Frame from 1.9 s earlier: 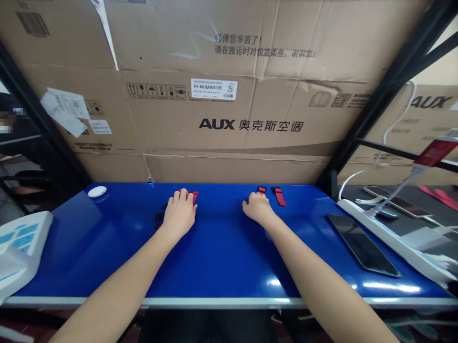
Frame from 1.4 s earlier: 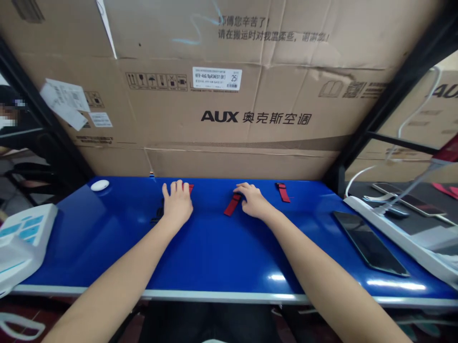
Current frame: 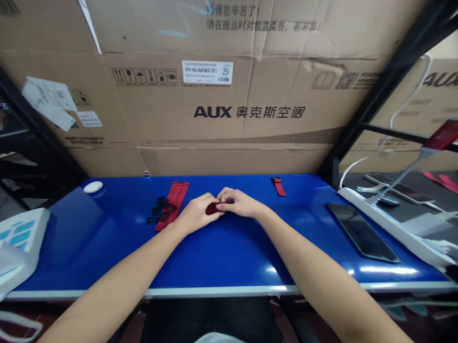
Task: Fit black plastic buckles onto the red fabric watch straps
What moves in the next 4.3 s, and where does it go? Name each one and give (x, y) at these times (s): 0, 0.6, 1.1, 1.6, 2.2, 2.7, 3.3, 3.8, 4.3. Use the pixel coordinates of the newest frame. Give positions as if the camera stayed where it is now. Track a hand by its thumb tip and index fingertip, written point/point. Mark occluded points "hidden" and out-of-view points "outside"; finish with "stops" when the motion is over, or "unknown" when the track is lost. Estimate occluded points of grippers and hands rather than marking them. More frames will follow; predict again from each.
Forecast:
red fabric watch strap: (214, 207) (220, 191) (227, 199) (187, 212) (192, 187) (189, 192) stops
red fabric watch strap: (279, 188) (279, 188) (279, 188) (279, 188) (227, 188) (217, 193) (215, 205) (215, 211) (217, 208)
black plastic buckle: (277, 180) (277, 180) (277, 180) (277, 180) (224, 182) (220, 189) (222, 203) (216, 206) (213, 208)
black plastic buckle: (219, 204) (216, 203) (205, 201) (185, 195) hidden hidden hidden hidden hidden
left hand: (222, 212)/(222, 204) (223, 210)/(224, 201) (211, 199)/(212, 206) (187, 196)/(186, 198) (205, 198)/(200, 191) (216, 207)/(218, 201) (220, 212)/(218, 202) (224, 217)/(219, 211) (220, 215)/(215, 208)
right hand: (220, 203)/(227, 207) (223, 195)/(224, 198) (236, 178)/(242, 182) (246, 188)/(252, 182) (243, 187)/(235, 182) (231, 199)/(221, 193) (222, 209)/(221, 202) (221, 208)/(225, 209) (223, 201)/(227, 204)

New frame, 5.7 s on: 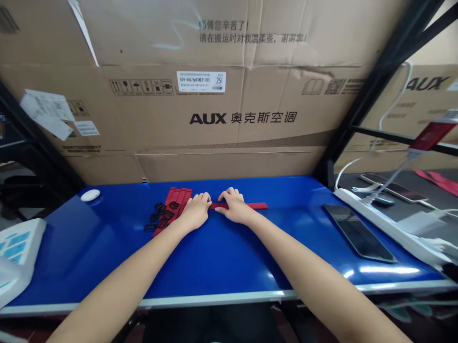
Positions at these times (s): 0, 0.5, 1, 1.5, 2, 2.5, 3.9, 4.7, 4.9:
red fabric watch strap: (243, 206) (230, 205) (225, 203) (230, 194) (228, 203) (228, 203) (223, 206) (223, 204) (217, 201)
black plastic buckle: hidden (213, 203) (218, 203) hidden hidden hidden hidden (230, 203) (224, 200)
black plastic buckle: hidden hidden hidden (207, 209) (215, 200) (216, 203) (219, 206) (217, 205) (205, 203)
left hand: (209, 202)/(210, 203) (215, 201)/(213, 199) (220, 203)/(217, 197) (216, 216)/(212, 212) (217, 196)/(217, 194) (219, 201)/(216, 195) (222, 207)/(219, 203) (218, 205)/(218, 201) (207, 200)/(205, 199)
right hand: (218, 208)/(220, 202) (228, 203)/(227, 206) (222, 201)/(221, 201) (227, 193)/(229, 194) (224, 200)/(228, 202) (228, 200)/(230, 201) (227, 203)/(229, 205) (230, 205)/(231, 201) (233, 205)/(235, 203)

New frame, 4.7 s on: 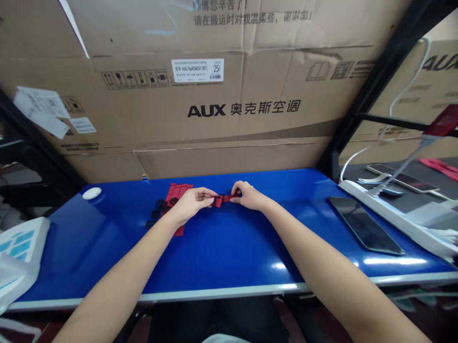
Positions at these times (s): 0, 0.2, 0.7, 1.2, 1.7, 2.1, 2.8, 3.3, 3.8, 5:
red fabric watch strap: (224, 199) (218, 196) (211, 191) (215, 194) (212, 192) (212, 190) (214, 192) (211, 194) (228, 195) (224, 194)
black plastic buckle: (230, 198) (225, 195) hidden hidden hidden hidden hidden (227, 197) (229, 186) (223, 185)
black plastic buckle: (217, 200) (206, 199) (208, 189) (217, 197) (214, 196) (214, 195) (217, 195) (219, 194) (229, 189) (223, 187)
left hand: (218, 200)/(218, 196) (207, 195)/(205, 195) (208, 183)/(204, 186) (218, 192)/(218, 192) (215, 189)/(212, 194) (215, 188)/(213, 194) (215, 186)/(210, 192) (206, 189)/(204, 194) (225, 216)/(232, 206) (223, 207)/(216, 193)
right hand: (231, 200)/(232, 196) (234, 200)/(236, 197) (219, 201)/(219, 197) (217, 199)/(223, 205) (215, 196)/(218, 201) (215, 195)/(218, 199) (212, 198)/(217, 187) (218, 200)/(215, 194) (240, 199)/(241, 184) unknown

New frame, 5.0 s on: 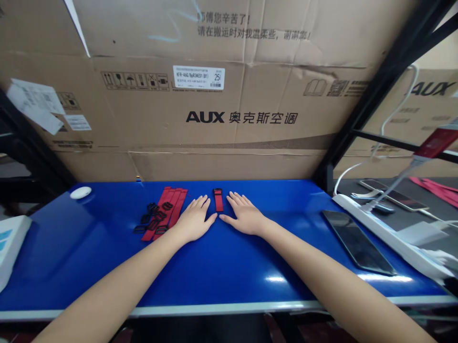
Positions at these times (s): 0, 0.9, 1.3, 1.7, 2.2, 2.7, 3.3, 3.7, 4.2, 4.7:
red fabric watch strap: (178, 206) (178, 206) (183, 195) (200, 201) (225, 214) (230, 212) (244, 211) (240, 210) (229, 209) (232, 202)
red fabric watch strap: (219, 201) (219, 201) (218, 201) (255, 188) (264, 189) stops
red fabric watch strap: (170, 209) (170, 209) (170, 209) (170, 209) (170, 209) (170, 209) (192, 196) (197, 193) stops
black plastic buckle: (218, 191) (218, 191) (217, 191) (253, 182) (263, 182) stops
black plastic buckle: hidden hidden hidden hidden hidden hidden (191, 200) (213, 208) (218, 209) hidden

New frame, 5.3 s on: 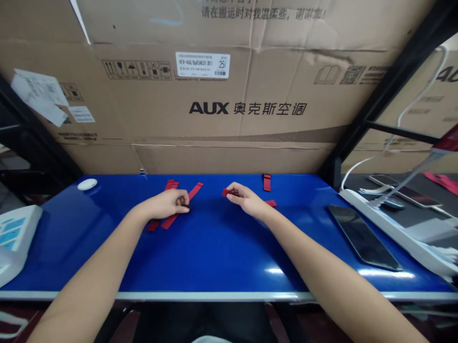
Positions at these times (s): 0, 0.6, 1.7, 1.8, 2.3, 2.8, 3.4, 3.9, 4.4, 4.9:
red fabric watch strap: (240, 195) (235, 199) (223, 197) (222, 197) (226, 202) (213, 193) stops
black plastic buckle: (183, 202) (216, 201) (218, 203) (219, 203) (222, 201) (207, 192) (217, 199) hidden hidden hidden
left hand: (193, 211)/(189, 206) (217, 198)/(218, 195) (220, 200)/(219, 200) (221, 201)/(220, 199) (220, 208)/(220, 204) (208, 186)/(203, 187) (218, 195)/(217, 196) (216, 192)/(214, 194) (217, 194)/(214, 197) (216, 192)/(215, 192)
right hand: (227, 195)/(229, 196) (222, 201)/(223, 205) (225, 202)/(227, 204) (223, 202)/(226, 204) (233, 199)/(233, 196) (224, 201)/(221, 197) (217, 198)/(220, 204) stops

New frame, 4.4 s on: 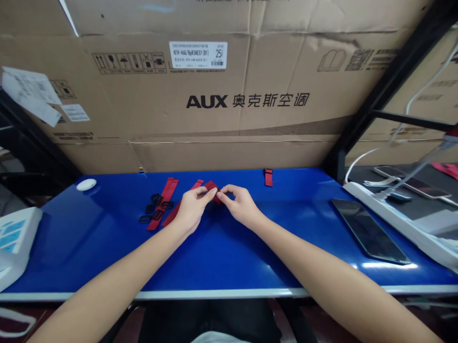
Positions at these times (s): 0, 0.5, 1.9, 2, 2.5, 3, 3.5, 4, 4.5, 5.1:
red fabric watch strap: (214, 191) (214, 191) (221, 204) (221, 204) (218, 193) stops
red fabric watch strap: (177, 208) (177, 208) (176, 195) (175, 195) (170, 201) stops
black plastic buckle: hidden hidden (224, 191) (224, 191) (216, 183) stops
black plastic buckle: hidden hidden (223, 195) (223, 195) (217, 187) stops
left hand: (217, 191)/(214, 194) (216, 189)/(215, 189) (207, 199)/(203, 189) (207, 200)/(207, 189) (222, 210)/(224, 196) (217, 206)/(210, 190) (217, 206)/(210, 191) (217, 207)/(210, 191) (217, 206)/(211, 191) (213, 203)/(203, 187)
right hand: (218, 193)/(218, 198) (219, 195)/(220, 199) (236, 199)/(233, 191) (235, 200)/(232, 193) (231, 199)/(231, 186) unknown

